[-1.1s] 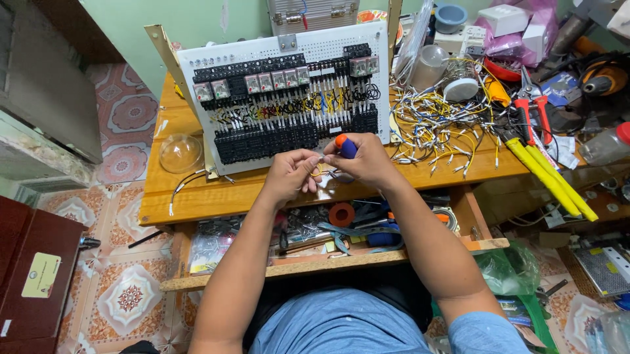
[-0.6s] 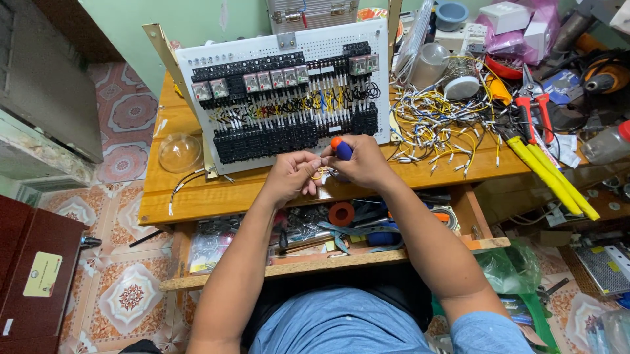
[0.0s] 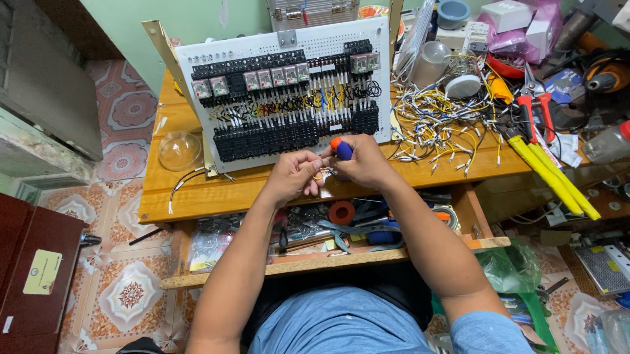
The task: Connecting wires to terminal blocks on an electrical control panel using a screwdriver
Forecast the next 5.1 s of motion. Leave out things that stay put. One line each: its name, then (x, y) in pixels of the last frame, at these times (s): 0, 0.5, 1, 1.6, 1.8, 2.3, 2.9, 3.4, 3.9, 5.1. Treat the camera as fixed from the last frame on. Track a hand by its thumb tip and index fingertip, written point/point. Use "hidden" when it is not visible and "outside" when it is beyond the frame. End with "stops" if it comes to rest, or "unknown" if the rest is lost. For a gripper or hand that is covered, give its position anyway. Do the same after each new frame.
short coiled yellow wire with white ends: (322, 172) (323, 161) (323, 163) (323, 164) (323, 163) (321, 161) (318, 145) (301, 138) (307, 139) (312, 143)
left hand: (320, 162)/(325, 163) (318, 154)/(324, 155) (318, 156)/(324, 155) (321, 156)/(326, 153) (320, 155)/(325, 153) (313, 148)/(317, 149) (318, 151)/(318, 154) (297, 138)/(300, 143) (304, 142)/(305, 144) (306, 142)/(307, 141)
right hand: (325, 163)/(325, 157) (327, 148)/(328, 146) (327, 148)/(328, 145) (325, 153)/(327, 149) (326, 152)/(327, 148) (324, 156)/(323, 149) (323, 142)/(325, 138) (312, 152)/(315, 154) (314, 157)/(313, 158) (317, 149)/(317, 144)

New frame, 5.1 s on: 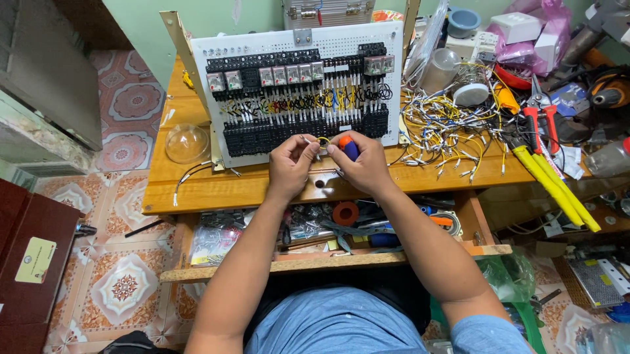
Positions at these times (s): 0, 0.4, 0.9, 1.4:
short coiled yellow wire with white ends: (323, 143) (321, 143) (264, 110) (259, 108)
left hand: (317, 141)/(317, 141) (316, 140)/(315, 142) (255, 108)/(254, 112) (257, 105)/(252, 106)

